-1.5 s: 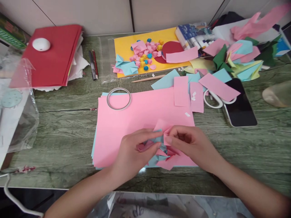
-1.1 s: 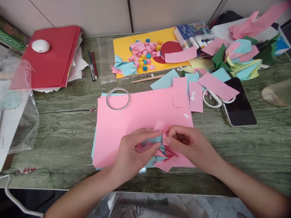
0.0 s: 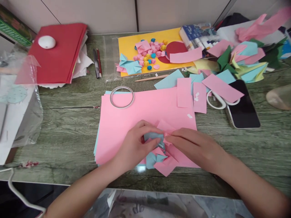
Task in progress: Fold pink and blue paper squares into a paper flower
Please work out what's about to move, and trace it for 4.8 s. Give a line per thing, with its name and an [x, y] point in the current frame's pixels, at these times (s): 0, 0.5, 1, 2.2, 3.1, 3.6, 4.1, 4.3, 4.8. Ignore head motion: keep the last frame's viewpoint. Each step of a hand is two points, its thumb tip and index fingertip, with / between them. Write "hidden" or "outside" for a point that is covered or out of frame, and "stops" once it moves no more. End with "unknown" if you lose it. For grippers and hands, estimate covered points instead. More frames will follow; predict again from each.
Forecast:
left hand: [158, 140]/[165, 134] [157, 137]/[156, 128] [157, 133]/[152, 137] [156, 134]/[151, 137] [158, 139]/[153, 144] [161, 140]/[151, 144] [161, 141]/[152, 147] [162, 141]/[151, 146] [163, 144]/[161, 135]
right hand: [178, 142]/[168, 142] [178, 145]/[168, 144] [175, 144]/[168, 145] [172, 146]/[167, 144] [174, 156]/[167, 150] [175, 158]/[169, 154] unknown

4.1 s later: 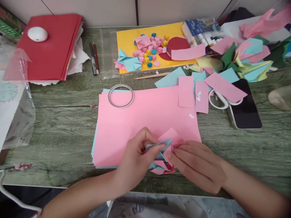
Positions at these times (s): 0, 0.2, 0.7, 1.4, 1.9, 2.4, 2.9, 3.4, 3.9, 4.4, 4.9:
pink and blue folded paper flower: [164, 153] [164, 153] [163, 153] [162, 153] [162, 151] [159, 149] [163, 150] [162, 142] [161, 143] [161, 145] [162, 147]
left hand: [163, 143]/[153, 149] [163, 143]/[152, 148] [165, 146]/[163, 137] [164, 144]/[160, 146] [165, 143]/[164, 144] [162, 142]/[160, 142] [163, 143]/[165, 143] [161, 135]/[163, 140] [165, 141]/[162, 137] [164, 139]/[164, 138] [163, 136]/[164, 138]

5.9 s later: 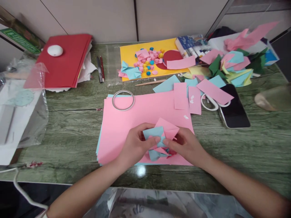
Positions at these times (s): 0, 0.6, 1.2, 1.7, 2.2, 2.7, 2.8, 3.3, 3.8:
pink and blue folded paper flower: [161, 140] [159, 140] [156, 140] [160, 137] [159, 140] [155, 135] [157, 135] [156, 136] [162, 141]
left hand: [160, 137]/[158, 130] [158, 136]/[155, 130] [159, 136]/[155, 127] [154, 130]/[153, 125] [162, 140]/[154, 131] [159, 133]/[148, 132] [159, 132]/[148, 133] [157, 132]/[152, 131] [160, 134]/[149, 138]
right hand: [162, 139]/[164, 142] [161, 141]/[169, 150] [159, 142]/[165, 149] [170, 122]/[169, 124] [166, 126]/[167, 125] [162, 138]/[161, 126] [162, 136]/[161, 126] [166, 132]/[163, 122] [164, 130]/[170, 134]

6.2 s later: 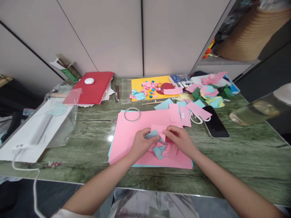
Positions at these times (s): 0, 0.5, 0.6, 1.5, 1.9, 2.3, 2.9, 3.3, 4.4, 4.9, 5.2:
pink and blue folded paper flower: [160, 142] [159, 142] [159, 142] [159, 143] [159, 144] [160, 143] [155, 145] [155, 147] [159, 145] [157, 142] [158, 142]
thin white tape roll: [132, 114] [132, 114] [132, 114] [132, 114] [132, 114] [132, 114] [132, 114] [132, 115] [152, 127] stops
left hand: [160, 137]/[151, 140] [158, 135]/[149, 139] [158, 135]/[148, 139] [160, 137]/[151, 140] [159, 138]/[152, 140] [158, 135]/[150, 141] [156, 136]/[155, 128] [157, 138]/[154, 139] [158, 141]/[158, 139] stops
right hand: [164, 131]/[168, 138] [164, 135]/[167, 129] [164, 136]/[163, 131] [163, 136]/[166, 140] [164, 138]/[165, 140] [162, 140]/[162, 141] [164, 127]/[163, 128] [142, 115]/[139, 115] [162, 129]/[154, 124] [160, 130]/[154, 127] [161, 130]/[157, 124]

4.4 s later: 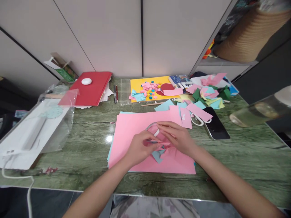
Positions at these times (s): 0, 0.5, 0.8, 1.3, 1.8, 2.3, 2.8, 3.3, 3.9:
pink and blue folded paper flower: [161, 149] [159, 146] [160, 147] [161, 148] [163, 151] [163, 150] [164, 146] [157, 142] [156, 141]
thin white tape roll: [153, 130] [151, 130] [152, 129] [152, 132] [152, 134] [152, 132] [153, 130] [146, 124] [169, 120]
left hand: [160, 145]/[159, 143] [160, 144]/[159, 142] [160, 144]/[160, 142] [157, 148]/[162, 147] [155, 151]/[164, 149] [158, 147]/[164, 146] [159, 146]/[165, 145] [152, 138]/[154, 136] [151, 134]/[151, 135]
right hand: [164, 132]/[155, 127] [162, 134]/[155, 131] [163, 133]/[159, 127] [164, 138]/[161, 138] [165, 139]/[164, 141] [165, 138]/[164, 139] [167, 129]/[167, 130] [171, 125]/[168, 110] [176, 123]/[169, 110]

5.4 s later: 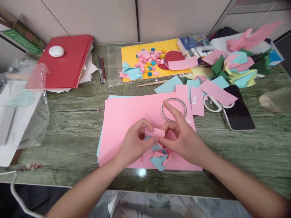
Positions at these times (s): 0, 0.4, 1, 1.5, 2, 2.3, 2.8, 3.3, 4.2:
pink and blue folded paper flower: [158, 148] [155, 144] [156, 143] [157, 143] [155, 142] stops
left hand: [158, 137]/[151, 134] [150, 133]/[154, 134] [150, 131]/[156, 126] [151, 130]/[155, 124] [151, 129]/[153, 123] [151, 129]/[154, 124] [151, 129]/[154, 124] [151, 130]/[154, 124] [152, 134]/[154, 122]
right hand: [159, 138]/[163, 103] [159, 136]/[161, 106] [166, 134]/[157, 133] [168, 135]/[154, 134] [166, 134]/[154, 133] [166, 134]/[153, 132] [166, 134]/[152, 132] [167, 133]/[152, 131] [170, 135]/[153, 133]

